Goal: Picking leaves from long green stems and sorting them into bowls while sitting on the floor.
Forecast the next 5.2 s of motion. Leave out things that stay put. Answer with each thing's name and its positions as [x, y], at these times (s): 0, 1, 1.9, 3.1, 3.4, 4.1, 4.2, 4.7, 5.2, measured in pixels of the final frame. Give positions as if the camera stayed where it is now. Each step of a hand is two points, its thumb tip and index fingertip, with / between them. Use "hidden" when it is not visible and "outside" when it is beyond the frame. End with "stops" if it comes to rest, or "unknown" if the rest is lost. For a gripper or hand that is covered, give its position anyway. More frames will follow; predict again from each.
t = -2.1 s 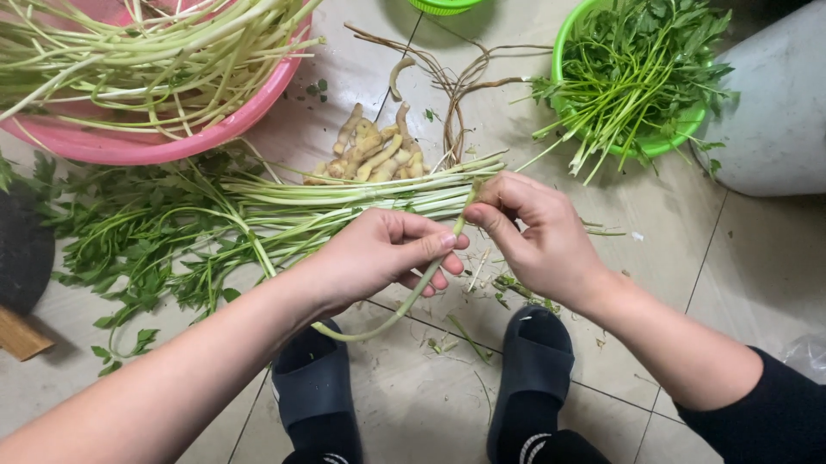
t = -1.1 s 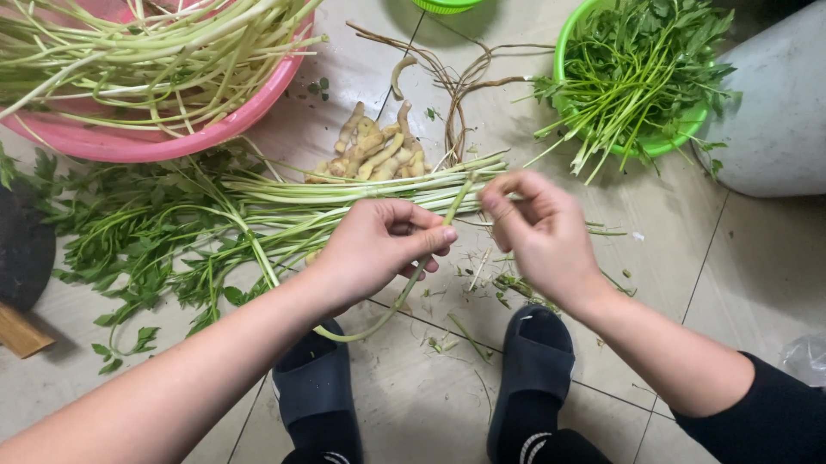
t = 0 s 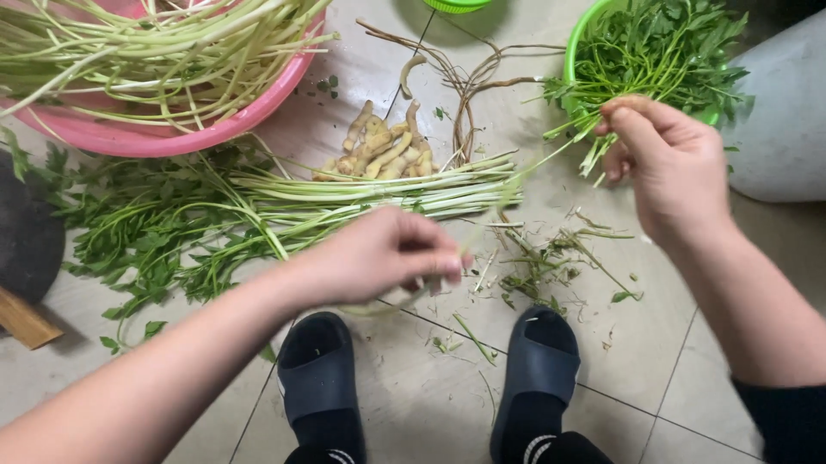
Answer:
long curved green stem with leaves: [419, 291] [476, 138] [478, 204] [409, 192] [463, 215] [429, 202] [430, 201] [430, 202] [424, 195]
short leafy side stalk: hidden hidden hidden [576, 192] [500, 177] [446, 157] [446, 157] [445, 157] [437, 137]
left hand: [454, 262]/[461, 271] [470, 71]/[487, 86] [480, 205]/[486, 196] [417, 169]/[430, 155] [471, 222]/[475, 211] [443, 184]/[443, 173] [442, 184]/[441, 174] [443, 183]/[442, 175] [433, 172]/[437, 159]
right hand: [605, 126]/[594, 126] [413, 251]/[398, 194] [524, 144]/[493, 96] [597, 98]/[582, 103] [529, 114]/[513, 118] [471, 243]/[454, 230] [480, 247]/[471, 226] [468, 278]/[468, 266] [486, 390]/[465, 366]

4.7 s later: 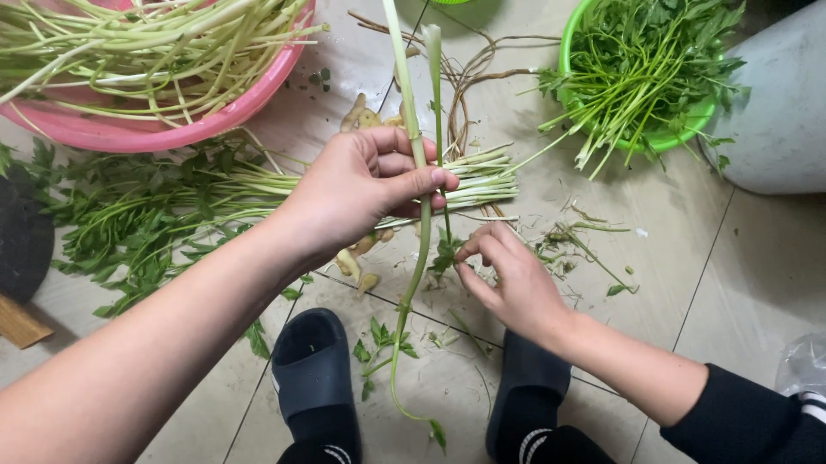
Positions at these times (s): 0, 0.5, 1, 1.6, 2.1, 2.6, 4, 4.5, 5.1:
long curved green stem with leaves: [425, 193] [418, 187] [430, 193] [420, 142] [431, 71] hidden hidden outside outside
short leafy side stalk: [439, 148] [431, 129] [447, 147] hidden hidden hidden hidden hidden hidden
left hand: [437, 174]/[436, 167] [427, 163]/[431, 151] [442, 178]/[444, 170] [438, 150]/[439, 139] [448, 35]/[443, 22] unknown
right hand: [465, 271]/[464, 260] [484, 384]/[463, 360] [459, 229]/[446, 220] [659, 102]/[659, 69] [497, 246]/[472, 219] [634, 94]/[571, 95] unknown

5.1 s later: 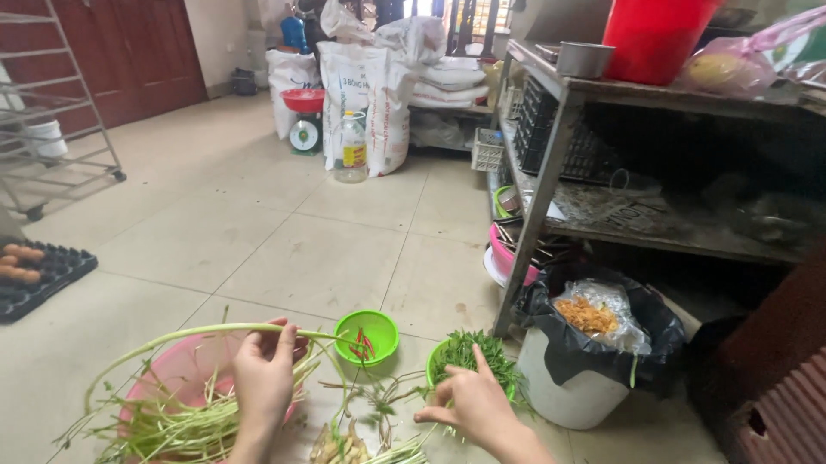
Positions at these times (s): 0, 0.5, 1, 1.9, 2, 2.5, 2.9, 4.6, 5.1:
long curved green stem with leaves: [265, 327] [260, 329] [278, 328] [330, 335] [332, 336] [296, 331] [279, 335] hidden hidden
left hand: [290, 330]/[289, 323] [290, 331]/[289, 326] [340, 342]/[334, 334] [389, 371]/[392, 362] [388, 371]/[391, 361] [339, 355]/[336, 349] [296, 391]/[296, 386] [234, 411]/[244, 380] [240, 402]/[254, 384]
right hand: [416, 423]/[442, 418] [445, 448]/[421, 411] [428, 365]/[422, 360] [406, 383]/[395, 384] [406, 382]/[395, 385] [434, 432]/[429, 432] [495, 342]/[489, 336] unknown

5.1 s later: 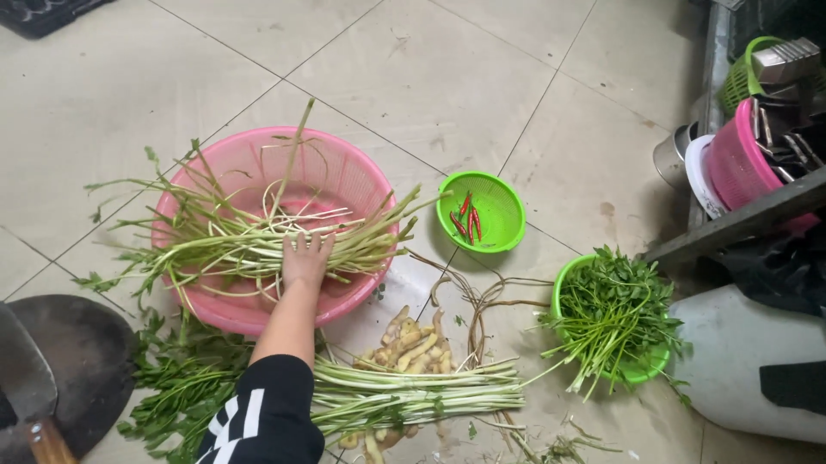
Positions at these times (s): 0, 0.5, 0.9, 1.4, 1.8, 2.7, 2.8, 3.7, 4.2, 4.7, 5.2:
thin pale green stem: hidden hidden hidden hidden [554, 335] hidden hidden [537, 326] [439, 299] [315, 222] [431, 324]
left hand: [317, 251]/[333, 235] [435, 306]/[433, 302] [419, 379]/[420, 371] [420, 366]/[423, 362] [556, 366]/[533, 326] [514, 434]/[506, 439] [572, 424]/[567, 416] [519, 284]/[516, 277] [343, 220]/[356, 217] [320, 217]/[311, 202] [449, 356]/[459, 323]

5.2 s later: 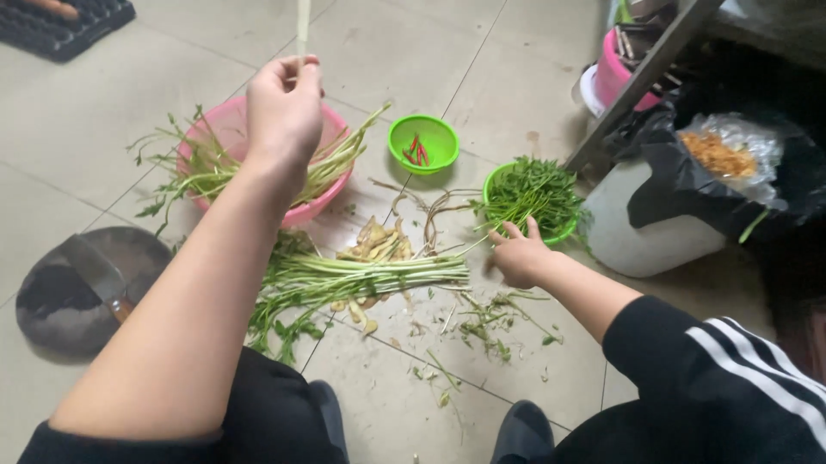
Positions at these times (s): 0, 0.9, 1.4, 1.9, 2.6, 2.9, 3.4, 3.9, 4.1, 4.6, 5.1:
thin pale green stem: [302, 58] [339, 114] [338, 130] [371, 113] [434, 154] [446, 164] [460, 175] [446, 180] [440, 181] [436, 182] [426, 176]
thick branched green stem with leaves: hidden hidden hidden [463, 105] [470, 153] [475, 166] [498, 175] [490, 175] [486, 176] [481, 178] [462, 168]
left hand: [310, 68]/[320, 69] [338, 127]/[343, 120] [343, 136]/[351, 141] [388, 127]/[400, 121] [469, 163]/[469, 157] [484, 167]/[478, 162] [488, 181]/[493, 194] [492, 184]/[484, 182] [491, 192]/[479, 183] [488, 196]/[472, 186] [473, 180]/[461, 173]
right hand: [517, 273]/[488, 274] [441, 247]/[438, 250] [430, 199]/[432, 195] outside/[555, 7] [629, 47]/[642, 38] [574, 106]/[540, 120] [527, 132]/[506, 143] [512, 145]/[510, 170] [531, 147]/[521, 163] [486, 168]/[490, 166] [523, 210]/[501, 201]

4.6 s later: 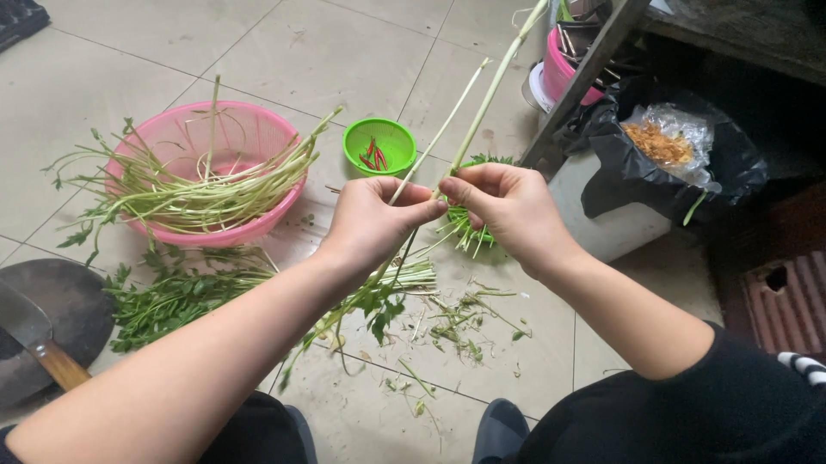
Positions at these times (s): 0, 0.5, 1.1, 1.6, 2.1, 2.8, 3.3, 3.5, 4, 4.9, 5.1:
thin pale green stem: [394, 200] [384, 194] [376, 183] [380, 188] [385, 195] [405, 205] [408, 206] [403, 207] [401, 206] [418, 192] [418, 193]
thick branched green stem with leaves: [439, 193] [420, 184] [413, 176] [416, 177] [424, 188] [443, 211] [447, 200] [444, 203] stops
left hand: [447, 211]/[430, 201] [431, 195]/[419, 189] [414, 185]/[408, 178] [422, 190]/[414, 182] [427, 199]/[419, 190] [438, 234]/[430, 215] [446, 211]/[443, 204] [442, 215]/[438, 207] [438, 214]/[434, 205] [433, 200]/[442, 216] [436, 202]/[442, 220]
right hand: [443, 184]/[446, 180] [482, 221]/[460, 213] [513, 290]/[490, 268] [477, 259]/[472, 235] [471, 208]/[475, 179] [515, 139]/[508, 150] [500, 145]/[491, 154] [511, 137]/[504, 142] [517, 139]/[508, 147] [548, 136]/[524, 104] [536, 126]/[522, 124]

